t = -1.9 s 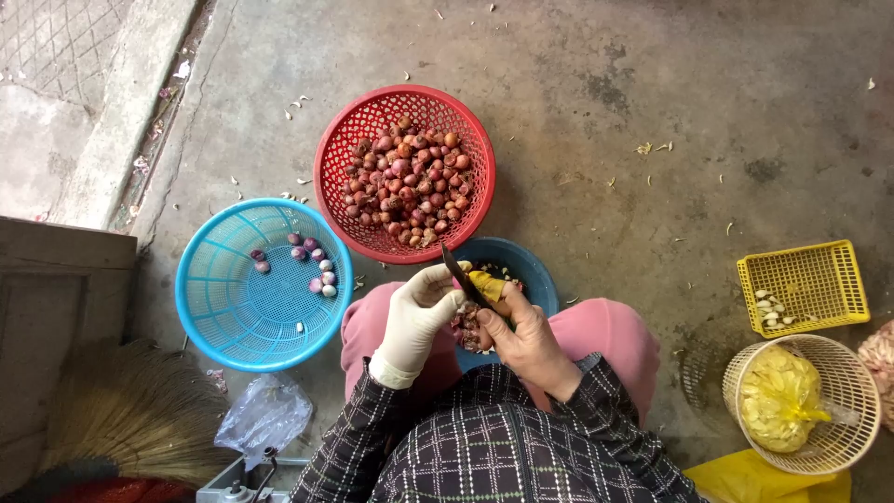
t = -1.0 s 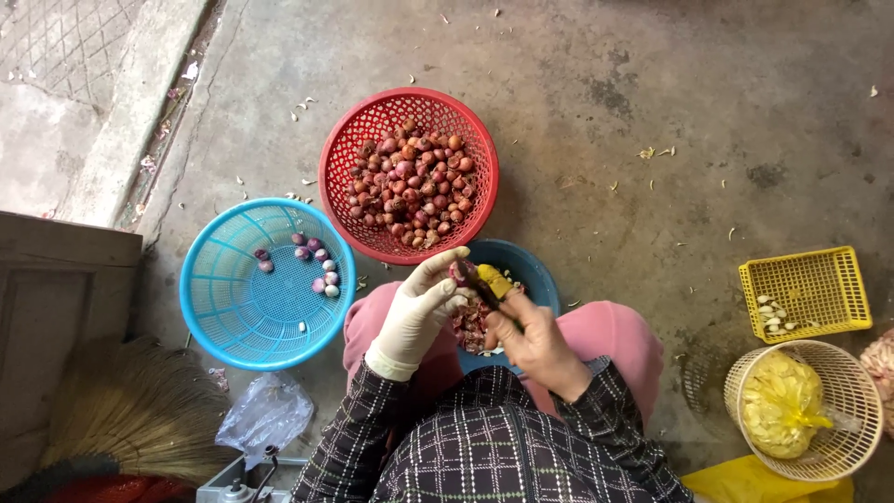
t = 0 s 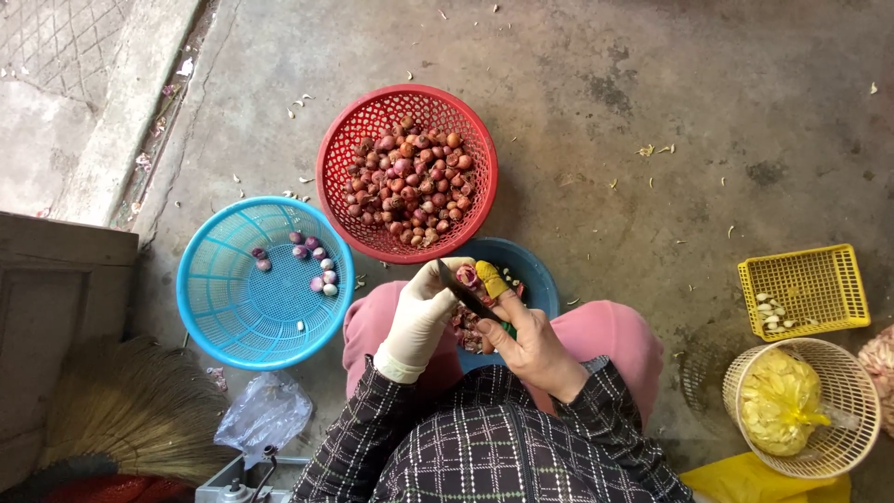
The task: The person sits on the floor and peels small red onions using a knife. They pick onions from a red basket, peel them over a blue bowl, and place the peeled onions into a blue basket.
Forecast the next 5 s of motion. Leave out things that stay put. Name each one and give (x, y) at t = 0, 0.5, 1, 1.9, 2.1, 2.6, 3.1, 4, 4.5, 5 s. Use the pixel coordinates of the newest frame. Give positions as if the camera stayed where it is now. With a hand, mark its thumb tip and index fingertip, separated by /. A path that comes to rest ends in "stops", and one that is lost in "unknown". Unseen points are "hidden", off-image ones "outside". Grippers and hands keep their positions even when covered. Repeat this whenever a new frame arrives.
green-handled knife: (474, 302) (475, 293) (490, 289) (473, 300) (475, 296) (479, 290) (502, 302) (497, 299) (492, 297) (481, 307)
left hand: (466, 287)/(465, 260) (469, 291)/(463, 279) (467, 285)/(468, 266) (466, 285)/(460, 259) (468, 287)/(458, 268) (478, 294)/(463, 278) (461, 282)/(452, 256) (459, 285)/(454, 276) (457, 283)/(458, 261) (468, 294)/(462, 268)
right hand: (479, 325)/(477, 278) (482, 314)/(479, 287) (495, 311)/(483, 293) (479, 325)/(476, 284) (483, 318)/(480, 276) (484, 308)/(487, 274) (497, 303)/(495, 267) (501, 309)/(486, 273) (501, 314)/(490, 277) (495, 323)/(489, 280)

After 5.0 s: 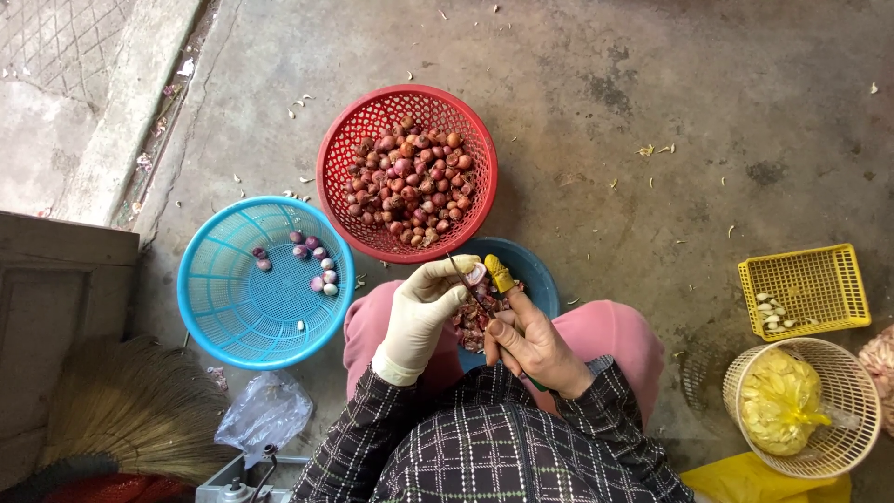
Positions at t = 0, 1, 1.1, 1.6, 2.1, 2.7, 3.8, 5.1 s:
green-handled knife: (482, 306) (481, 303) (485, 295) (496, 293) (492, 297) (478, 300) (478, 303) (501, 288)
left hand: (469, 293)/(463, 267) (486, 298)/(474, 287) (489, 301)/(475, 286) (477, 295)/(475, 279) (467, 286)/(467, 266) (474, 291)/(467, 254) (471, 294)/(471, 252) (383, 262)/(389, 245)
right hand: (496, 323)/(490, 279) (496, 319)/(500, 269) (498, 314)/(502, 266) (509, 309)/(500, 268) (504, 313)/(494, 271) (483, 320)/(479, 277) (493, 326)/(492, 281) (512, 302)/(497, 266)

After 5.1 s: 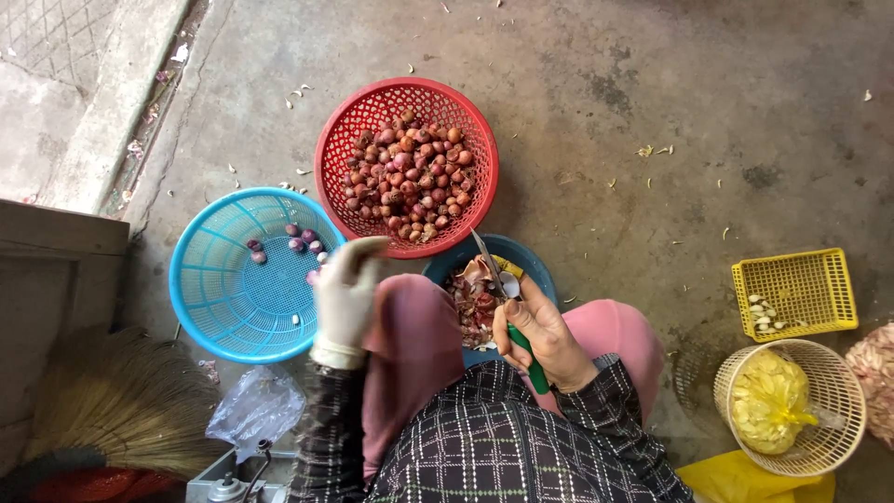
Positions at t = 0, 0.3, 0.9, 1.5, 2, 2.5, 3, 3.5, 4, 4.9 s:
green-handled knife: (500, 285) (485, 305) (485, 310) (483, 296) (484, 294) (486, 293) (486, 290) (499, 284) (405, 306) (315, 339)
small red onion: hidden (469, 271) (466, 279) (469, 282) (472, 272) (469, 275) (473, 265) (458, 266) (356, 301) (307, 314)
left hand: (381, 258)/(388, 240) (466, 283)/(456, 253) (471, 279)/(460, 271) (477, 281)/(472, 264) (483, 289)/(471, 256) (486, 289)/(470, 252) (480, 277)/(468, 256) (460, 272)/(454, 248) (348, 307)/(345, 281) (296, 313)/(295, 310)
right hand: (512, 299)/(496, 262) (492, 307)/(485, 264) (501, 316)/(485, 273) (494, 317)/(488, 277) (494, 313)/(484, 282) (496, 313)/(487, 287) (494, 312)/(489, 278) (509, 299)/(497, 266) (409, 305)/(392, 270) (323, 356)/(301, 316)

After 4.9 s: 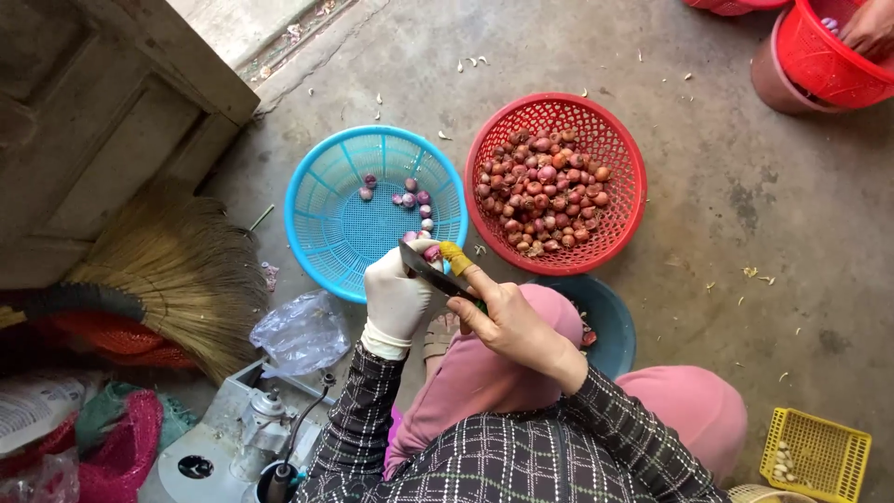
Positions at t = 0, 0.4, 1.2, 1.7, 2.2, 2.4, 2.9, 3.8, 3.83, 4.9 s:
green-handled knife: (450, 285) (469, 270) (646, 295) (549, 317) (562, 324) (566, 325) (576, 335) (628, 329) (634, 327) (660, 367)
small red onion: (432, 254) (441, 256) (427, 229) (421, 215) stops
small red onion: hidden hidden hidden (548, 310) (553, 311) (560, 307) (561, 310) (531, 285) (525, 283) (366, 224)
left hand: (433, 250)/(438, 247) (454, 254)/(456, 249) (416, 254)/(424, 222) (542, 309)/(544, 281) (544, 314)/(547, 292) (552, 316)/(548, 292) (560, 321)/(549, 298) (525, 275)/(532, 270) (508, 261)/(515, 259) (432, 241)/(436, 236)
right hand: (453, 305)/(444, 256) (470, 283)/(461, 246) (648, 311)/(647, 282) (557, 340)/(555, 296) (573, 346)/(576, 294) (578, 347)/(570, 302) (593, 350)/(571, 306) (639, 345)/(630, 303) (644, 349)/(635, 308) (666, 378)/(653, 347)

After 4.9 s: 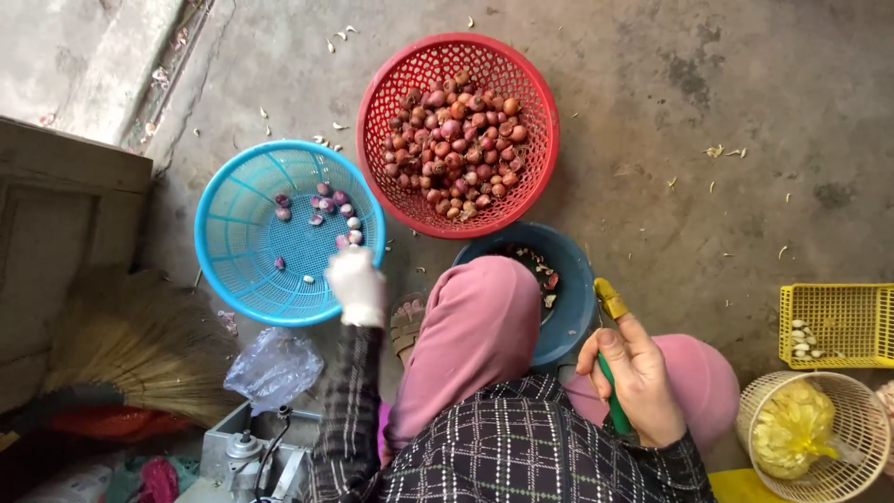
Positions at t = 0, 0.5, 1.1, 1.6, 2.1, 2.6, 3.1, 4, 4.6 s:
green-handled knife: (601, 324) (568, 294) (534, 309) (530, 308) (545, 313) (552, 317) (538, 332) (540, 301) (575, 319)
small red onion: hidden hidden (531, 288) (523, 287) (525, 298) (522, 297) (517, 306) (520, 291) (507, 273)
left hand: (362, 266)/(365, 259) (440, 176)/(438, 169) (536, 317)/(529, 271) (539, 318)/(518, 286) (523, 305)/(523, 277) (522, 304)/(517, 275) (513, 310)/(513, 281) (524, 306)/(518, 268) (505, 285)/(504, 248)
right hand: (607, 335)/(590, 305) (580, 322)/(564, 299) (544, 340)/(536, 303) (539, 337)/(535, 296) (557, 325)/(549, 298) (562, 323)/(546, 282) (548, 340)/(528, 300) (551, 321)/(536, 289) (572, 325)/(552, 298)

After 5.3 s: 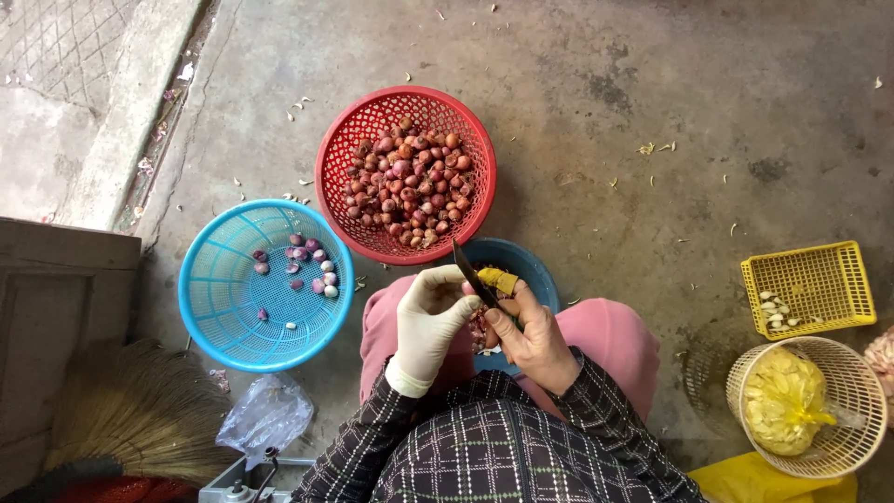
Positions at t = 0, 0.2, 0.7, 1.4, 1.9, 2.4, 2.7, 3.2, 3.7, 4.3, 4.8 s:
green-handled knife: (482, 289) (491, 287) (472, 301) (506, 284) (470, 301) (483, 302) (477, 299) (494, 293) (467, 304) stops
left hand: (485, 304)/(464, 278) (467, 289)/(461, 262) (465, 289)/(455, 264) (460, 289)/(456, 258) (464, 294)/(462, 269) (459, 293)/(456, 274) (463, 299)/(453, 279) (458, 296)/(456, 262) (466, 298)/(457, 274) stops
right hand: (494, 312)/(490, 284) (505, 301)/(489, 274) (487, 319)/(480, 286) (518, 296)/(503, 267) (490, 323)/(476, 284) (497, 319)/(484, 289) (486, 320)/(473, 288) (510, 306)/(495, 274) (485, 326)/(474, 292) stops

